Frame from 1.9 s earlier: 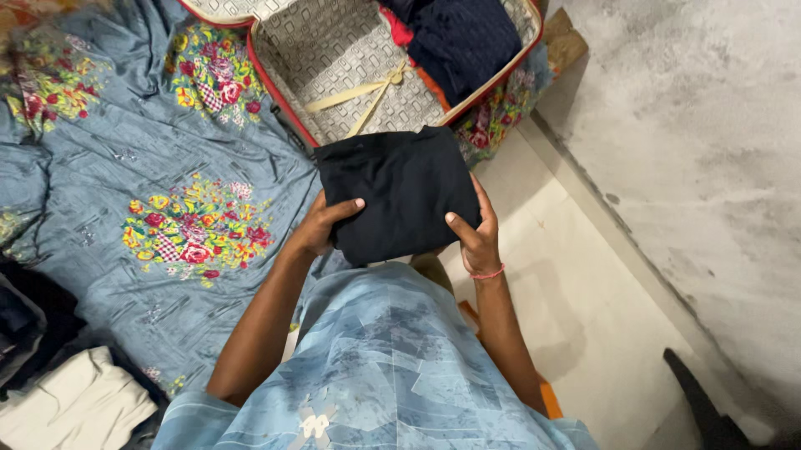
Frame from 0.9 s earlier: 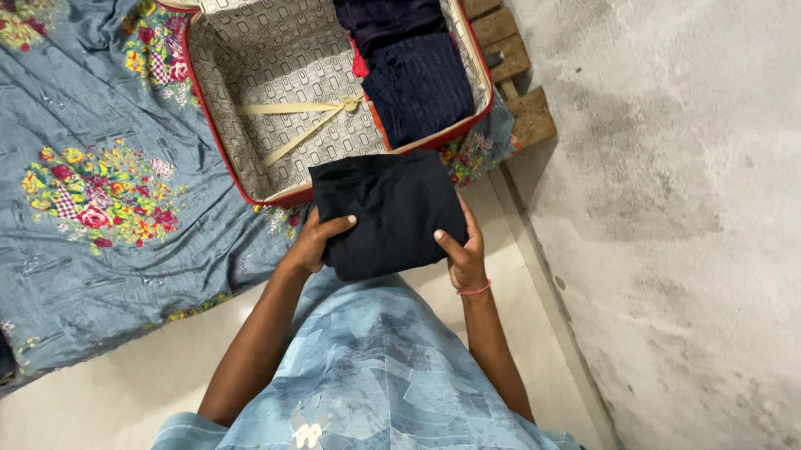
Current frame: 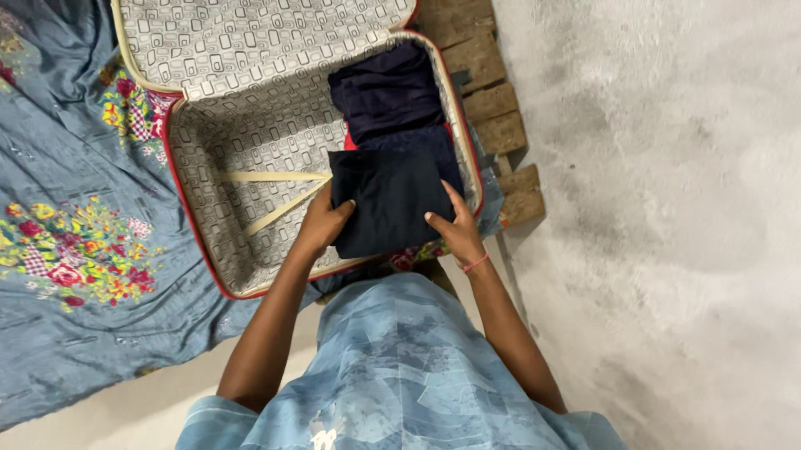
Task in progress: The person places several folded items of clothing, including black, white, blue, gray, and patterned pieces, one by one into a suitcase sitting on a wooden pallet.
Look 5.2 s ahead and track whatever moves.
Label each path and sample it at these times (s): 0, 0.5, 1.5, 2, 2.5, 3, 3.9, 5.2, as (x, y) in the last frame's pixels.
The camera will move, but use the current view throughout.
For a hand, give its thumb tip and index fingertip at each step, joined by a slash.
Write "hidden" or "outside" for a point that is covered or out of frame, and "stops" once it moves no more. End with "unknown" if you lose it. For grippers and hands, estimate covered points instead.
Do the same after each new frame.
folded black garment: (388, 201) (395, 90) (386, 83) (392, 101) stops
left hand: (351, 204)/(345, 177) (369, 104)/(341, 73) (401, 107)/(389, 79) (394, 171)/(382, 135) (354, 225)/(343, 187) (341, 311)/(315, 283) outside outside
right hand: (426, 216)/(439, 180) (436, 115)/(456, 70) (400, 107)/(402, 71) (400, 170)/(398, 130) (443, 253)/(444, 211) (417, 309)/(412, 274) outside outside

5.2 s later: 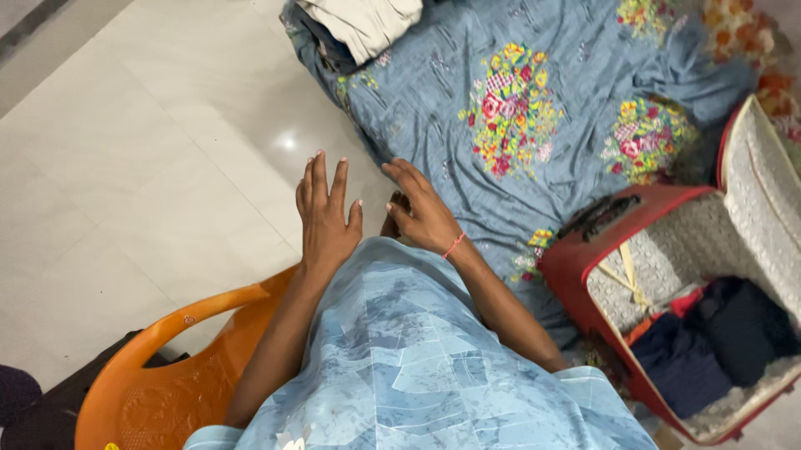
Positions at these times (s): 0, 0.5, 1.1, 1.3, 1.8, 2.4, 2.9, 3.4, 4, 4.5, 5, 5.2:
folded off-white trousers: (363, 21) (363, 21) (363, 21) (363, 21) (363, 21) (363, 21) (363, 21) (363, 21) (366, 13) (363, 11) (364, 7) (364, 1)
left hand: (359, 204)/(343, 160) (318, 130)/(295, 80) (199, 13)/outside outside outside outside outside outside outside outside stops
right hand: (390, 210)/(386, 166) (352, 134)/(345, 93) (247, 24)/outside (255, 9)/outside outside outside outside outside outside/(315, 39) outside outside/(314, 9) outside/(319, 0)

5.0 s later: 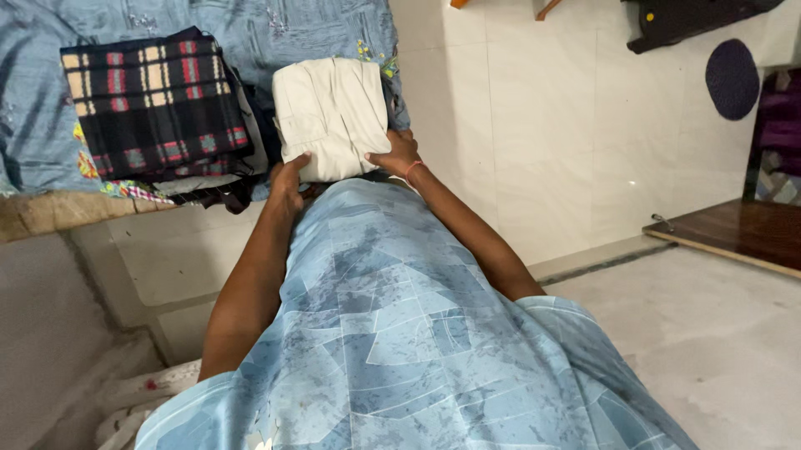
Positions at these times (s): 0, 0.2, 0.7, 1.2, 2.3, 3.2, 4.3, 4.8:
folded off-white trousers: (332, 119) (332, 117) (336, 116) (336, 130) (347, 150) (330, 132) (330, 115) (334, 122)
left hand: (308, 153)/(299, 155) (306, 145)/(298, 145) (300, 140)/(297, 130) (296, 153)/(300, 139) (315, 183)/(303, 133) (308, 148)/(299, 131) (313, 137)/(294, 120) (308, 133)/(299, 120)
right hand: (365, 159)/(383, 134) (367, 147)/(379, 132) (375, 138)/(381, 126) (374, 166)/(376, 144) (392, 169)/(382, 136) (359, 148)/(361, 130) (357, 135)/(366, 108) (360, 126)/(363, 124)

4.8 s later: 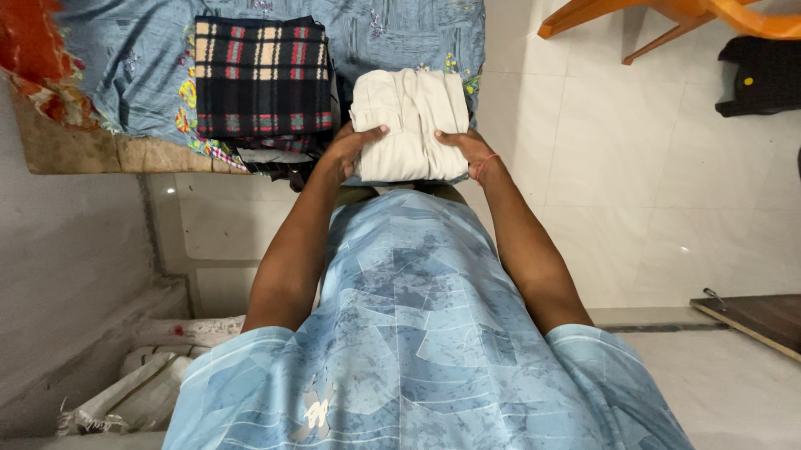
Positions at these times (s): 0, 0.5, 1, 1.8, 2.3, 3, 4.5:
folded off-white trousers: (411, 125) (426, 97) (458, 108) (505, 210) (577, 259) (700, 214) outside
left hand: (386, 131)/(379, 117) (391, 84)/(394, 76) (412, 147)/(401, 89) (442, 247)/(442, 174) (517, 278)/(518, 220) (670, 211)/(661, 165) outside
right hand: (435, 134)/(436, 133) (470, 88)/(452, 84) (503, 148)/(501, 108) (535, 268)/(538, 207) (599, 316)/(610, 260) (706, 273)/(717, 228) outside

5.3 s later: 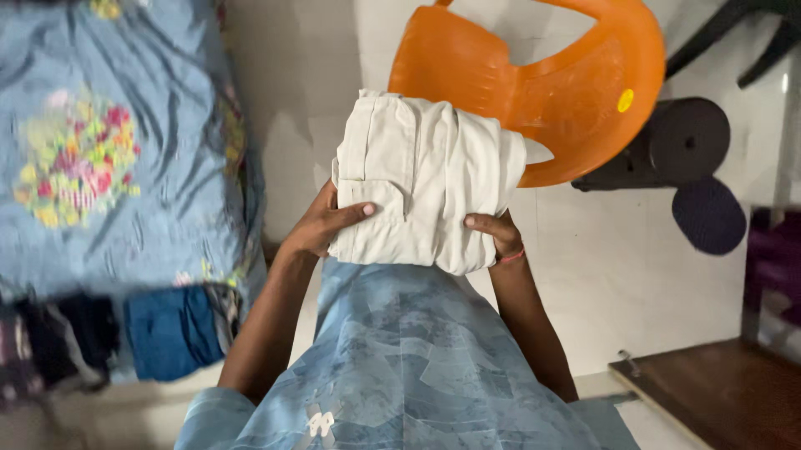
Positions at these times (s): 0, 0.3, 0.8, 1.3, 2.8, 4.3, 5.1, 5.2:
folded off-white trousers: (427, 181) (498, 181) (676, 239) (747, 184) outside outside outside outside
left hand: (372, 210)/(368, 165) (452, 186)/(457, 142) (643, 255)/(642, 202) (727, 185)/(716, 150) outside outside outside outside
right hand: (470, 223)/(464, 178) (524, 235)/(523, 194) (680, 296)/(687, 252) (751, 241)/(748, 204) outside outside outside outside

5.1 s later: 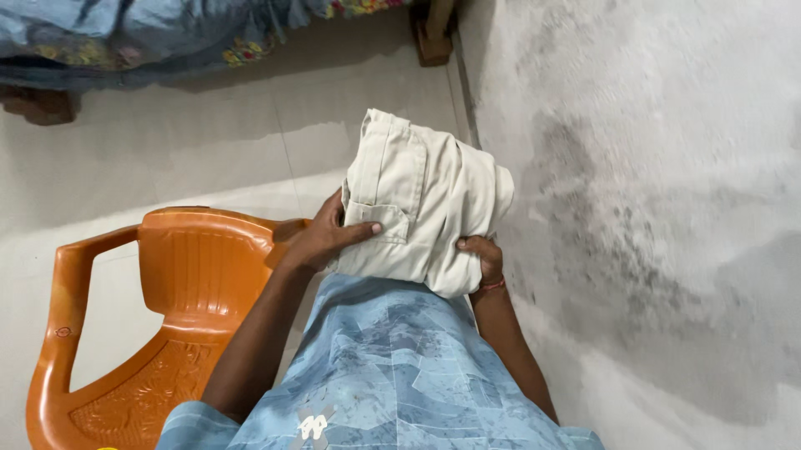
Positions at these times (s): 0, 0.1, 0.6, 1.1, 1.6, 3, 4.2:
folded off-white trousers: (421, 205) (416, 184) (408, 6) outside outside outside outside
left hand: (378, 228)/(372, 182) (376, 209)/(368, 164) (367, 23)/outside outside outside outside outside
right hand: (463, 244)/(449, 212) (461, 222)/(443, 190) (462, 47)/(439, 20) outside outside outside outside

